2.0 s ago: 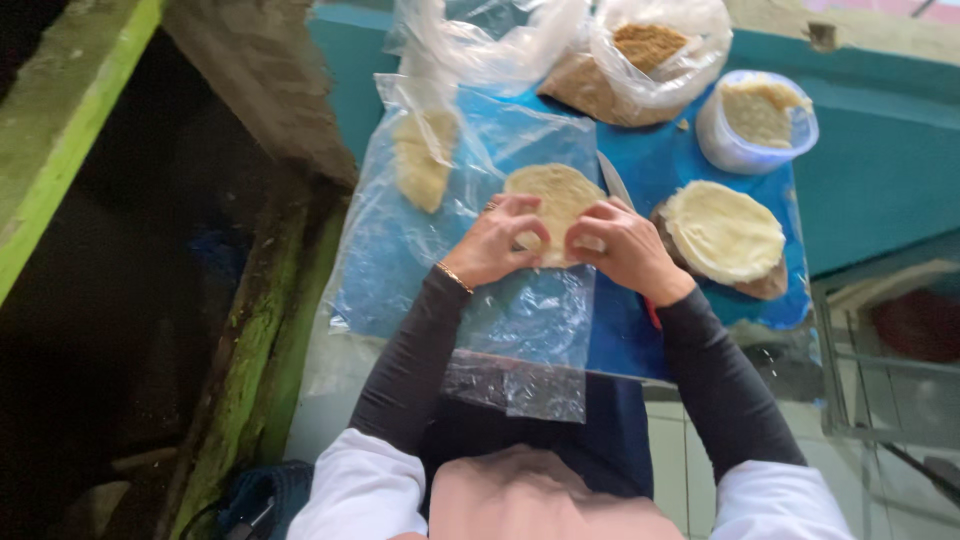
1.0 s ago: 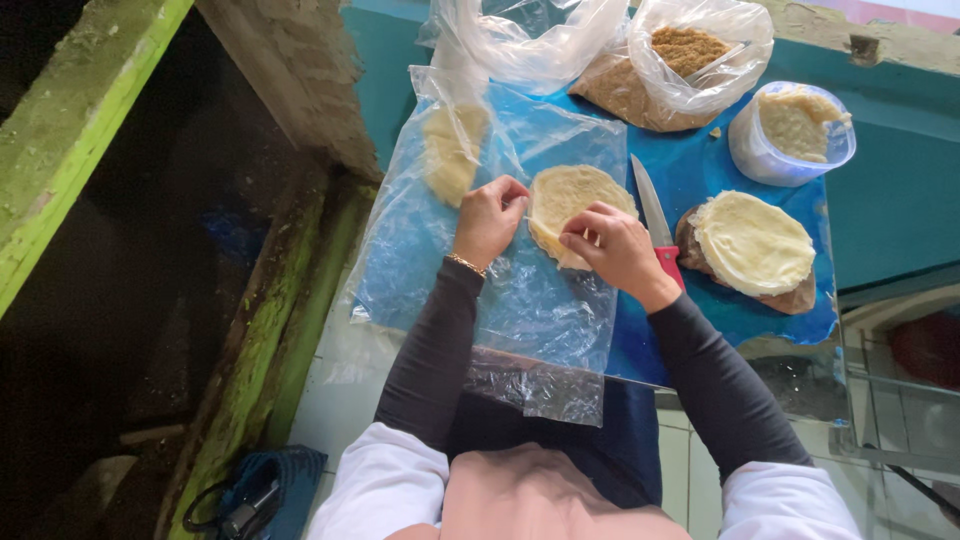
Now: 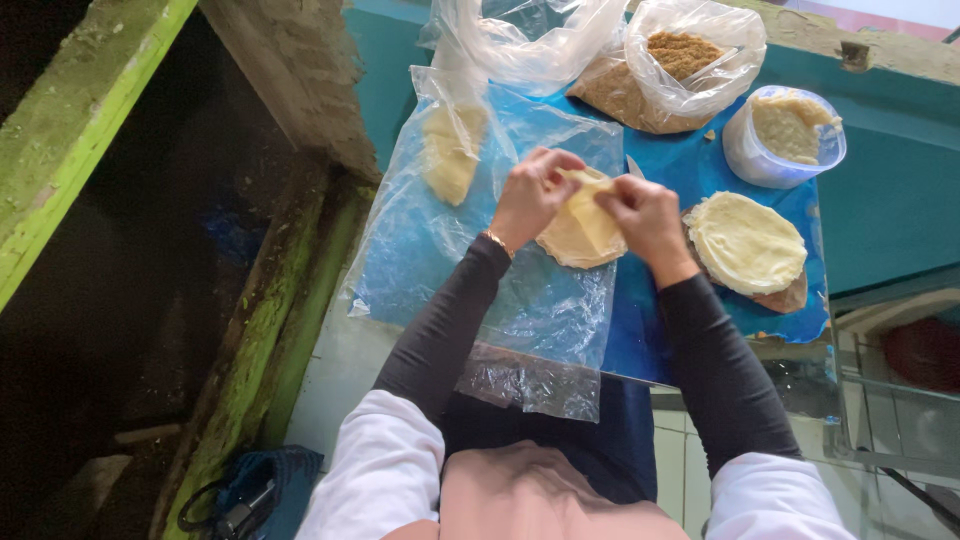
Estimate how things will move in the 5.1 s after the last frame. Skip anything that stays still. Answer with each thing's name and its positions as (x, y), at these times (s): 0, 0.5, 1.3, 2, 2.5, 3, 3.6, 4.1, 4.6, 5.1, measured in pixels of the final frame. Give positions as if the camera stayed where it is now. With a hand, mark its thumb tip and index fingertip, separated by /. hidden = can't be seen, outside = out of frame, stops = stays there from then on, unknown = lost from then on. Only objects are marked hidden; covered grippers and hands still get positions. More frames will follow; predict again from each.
thin round pastry wrapper: (591, 207) (648, 191) (597, 217) (599, 222) (590, 219) (595, 209) (589, 211) (595, 218) (597, 215) (596, 208)
left hand: (575, 182)/(577, 169) (572, 186)/(582, 190) (570, 175)/(604, 180) (576, 226)/(584, 200) (576, 226)/(581, 207) (574, 209)/(581, 187) (588, 208)/(589, 206) (584, 211)/(587, 206) (592, 208)/(586, 194) (565, 185)/(569, 186)
right hand: (596, 195)/(607, 195) (693, 159)/(693, 157) (622, 194)/(620, 170) (615, 203)/(622, 195) (582, 239)/(597, 230) (620, 203)/(619, 205) (594, 217)/(596, 201) (596, 211)/(604, 204) (603, 206)/(610, 200) (619, 201)/(617, 195)

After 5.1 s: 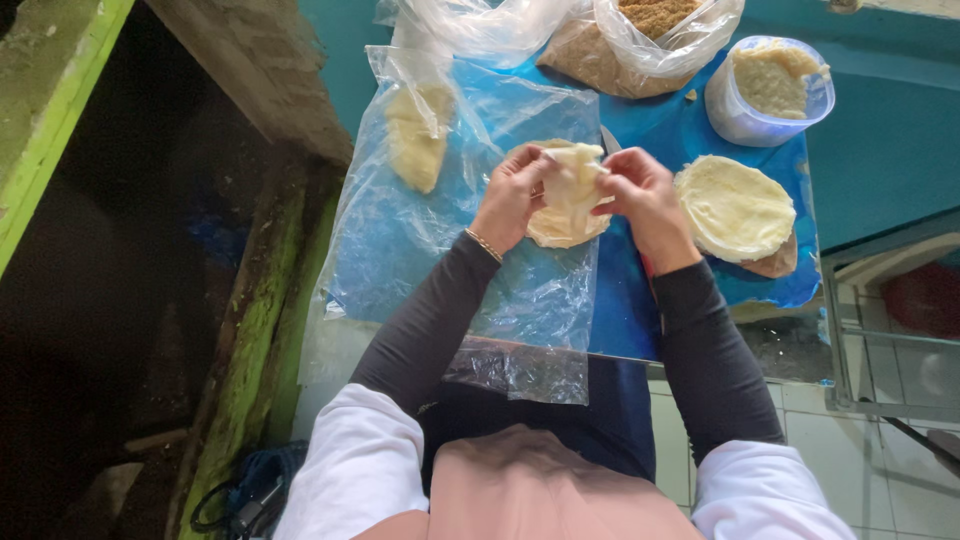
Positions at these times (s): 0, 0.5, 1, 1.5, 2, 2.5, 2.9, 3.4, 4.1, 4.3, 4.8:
thin round pastry wrapper: (579, 183) (581, 196) (578, 183) (593, 198) (583, 198) (591, 200) (586, 203) (603, 190) (580, 201) (578, 201) (596, 187)
thin round pastry wrapper: hidden hidden hidden hidden hidden hidden hidden (568, 192) (559, 200) (557, 204) (547, 182)
left hand: (546, 161)/(550, 162) (577, 176)/(578, 154) (539, 152)/(541, 152) (557, 158)/(562, 158) (573, 171)/(577, 166) (569, 166)/(563, 165) (577, 177)/(568, 166) (565, 162)/(559, 163) (574, 174)/(572, 165) (569, 162)/(563, 163) (535, 142)/(531, 148)
right hand: (602, 174)/(600, 168) (587, 175)/(588, 162) (608, 160)/(601, 163) (604, 160)/(615, 162) (589, 173)/(599, 167) (596, 167)/(607, 168) (581, 172)/(596, 168) (627, 146)/(630, 150) (584, 176)/(577, 171) (601, 162)/(596, 172) (610, 157)/(616, 162)

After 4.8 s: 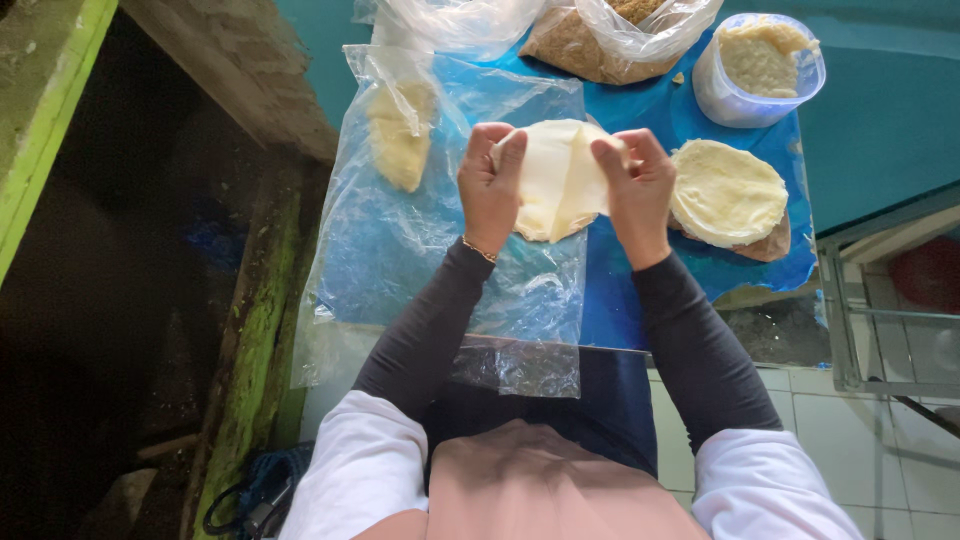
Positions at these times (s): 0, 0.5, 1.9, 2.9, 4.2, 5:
thin round pastry wrapper: (586, 177) (639, 153) (717, 187) (712, 194) (741, 190) (741, 190)
thin round pastry wrapper: (537, 174) (515, 148) (524, 184) (524, 184) (586, 197) (770, 129)
left hand: (521, 134)/(518, 141) (456, 115)/(456, 124) (709, 148)/(700, 138) (677, 151)/(672, 141) (606, 136)/(595, 126) (742, 120)/(741, 112)
right hand: (599, 146)/(605, 151) (677, 115)/(681, 127) (749, 142)/(748, 145) (748, 153)/(762, 144) (630, 176)/(625, 159) (796, 150)/(809, 134)

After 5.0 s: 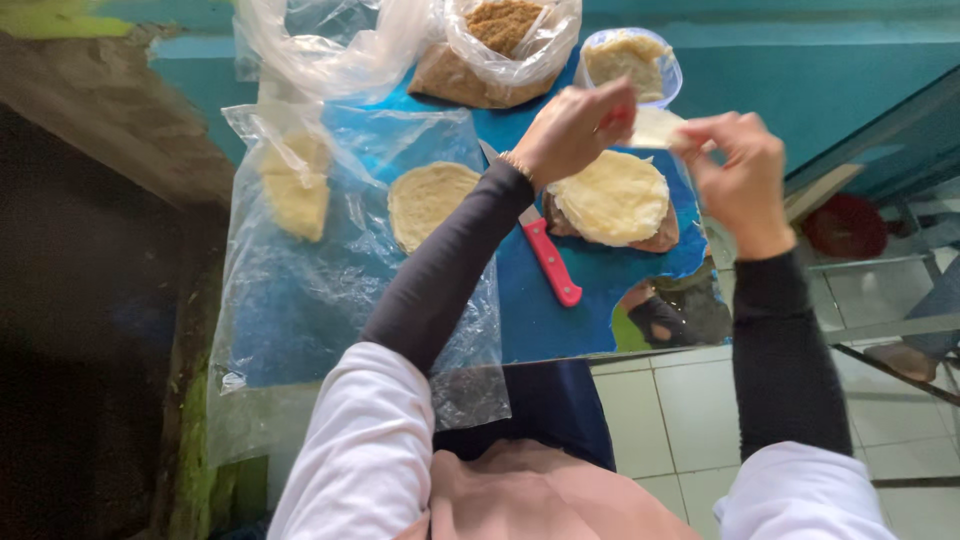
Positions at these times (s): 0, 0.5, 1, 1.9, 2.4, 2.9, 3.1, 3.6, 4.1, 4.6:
thin round pastry wrapper: (648, 129) (615, 194) stops
thin round pastry wrapper: (434, 204) (434, 204) (434, 204) (433, 218) (436, 214) (448, 203) (447, 209) (461, 201) (459, 202) (459, 209)
left hand: (624, 125)/(621, 117) (582, 223)/(582, 218) (470, 248)/(463, 231) (478, 249)/(469, 241) (470, 225)/(454, 204) (452, 186)/(446, 181) (448, 214)/(445, 196) (468, 192)/(464, 184) (490, 190)/(478, 156) (452, 175)/(453, 164)
right hand: (677, 144)/(684, 129) (643, 231)/(631, 213) (615, 226)/(606, 215) (497, 216)/(498, 209) (478, 210)/(482, 200) (477, 187)/(481, 176) (471, 201)/(476, 189) (498, 185)/(497, 179) (479, 176)/(481, 159) (499, 185)/(500, 167)

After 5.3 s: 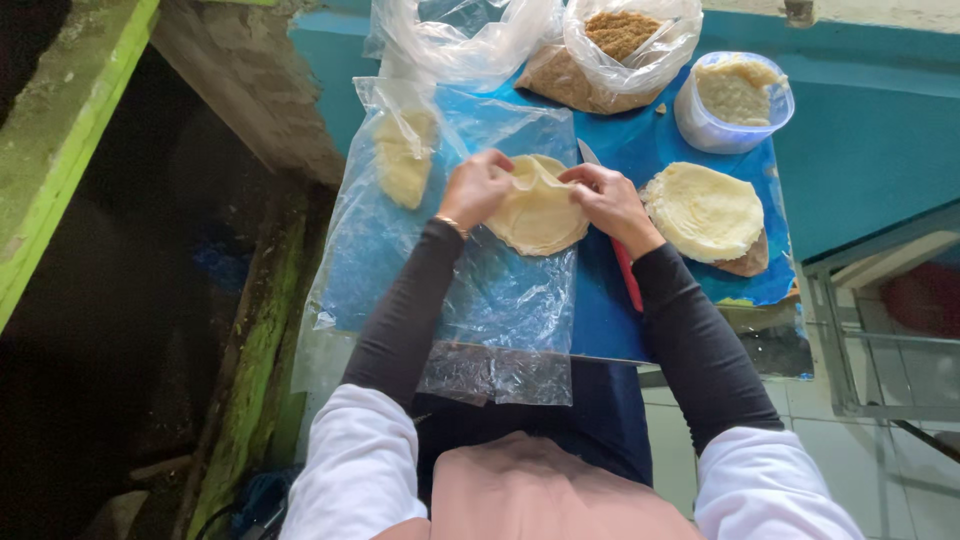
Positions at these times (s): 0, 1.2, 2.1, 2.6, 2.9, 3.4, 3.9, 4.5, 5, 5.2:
thin round pastry wrapper: (540, 195) (428, 180) (674, 216) (722, 306) (714, 311) (692, 305) (700, 344) (723, 216) (698, 215) (697, 212)
left hand: (503, 175)/(508, 165) (421, 163)/(419, 159) (652, 186)/(649, 183) (677, 280)/(688, 280) (670, 282)/(688, 284) (654, 297)/(663, 289) (640, 352)/(652, 349) (693, 175)/(707, 169) (679, 167)/(689, 153) (686, 166)/(683, 160)
right hand: (577, 192)/(567, 179) (570, 175)/(577, 173) (688, 224)/(697, 205) (757, 272)/(746, 259) (765, 290)/(757, 280) (728, 329)/(735, 319) (728, 366)/(732, 356) (778, 204)/(782, 199) (736, 186)/(733, 181) (729, 176)/(732, 182)

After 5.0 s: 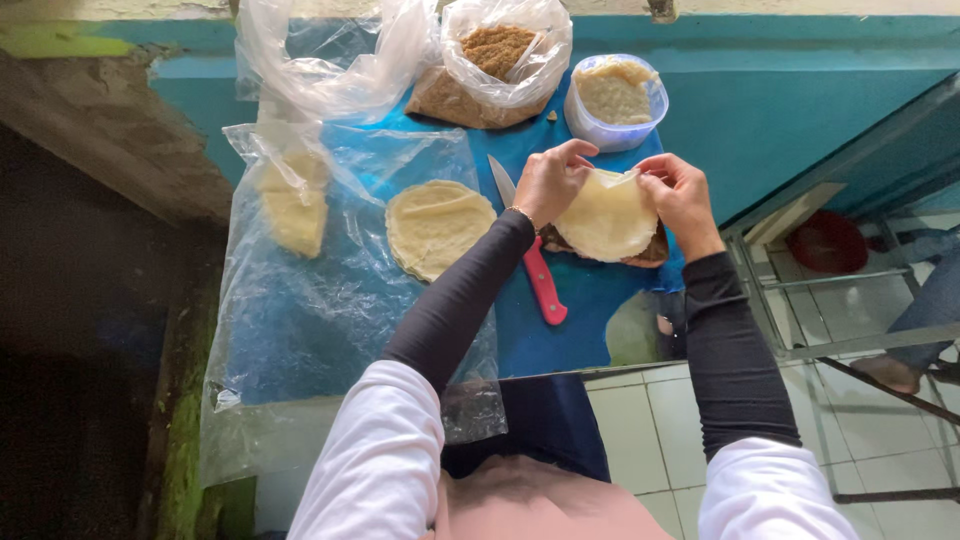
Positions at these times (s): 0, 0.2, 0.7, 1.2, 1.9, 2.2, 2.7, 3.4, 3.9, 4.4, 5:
thin round pastry wrapper: (439, 228) (439, 228) (439, 228) (439, 228) (452, 231) (458, 225) (455, 224) (489, 233) (616, 324) (623, 331) (651, 145)
left hand: (586, 167)/(592, 152) (593, 165)/(589, 159) (593, 203)/(594, 191) (585, 249)/(610, 219) (460, 247)/(461, 229) (460, 230)/(459, 223) (474, 209)/(471, 189) (518, 222)/(503, 196) (588, 303)/(590, 292) (598, 284)/(609, 294) (615, 145)/(618, 136)
right hand: (641, 176)/(638, 172) (633, 168)/(638, 172) (635, 176)/(644, 171) (647, 213)/(649, 204) (572, 229)/(570, 214) (505, 215)/(500, 205) (487, 195)/(489, 191) (532, 243)/(522, 199) (658, 280)/(642, 277) (690, 294)/(672, 291) (690, 155)/(688, 149)

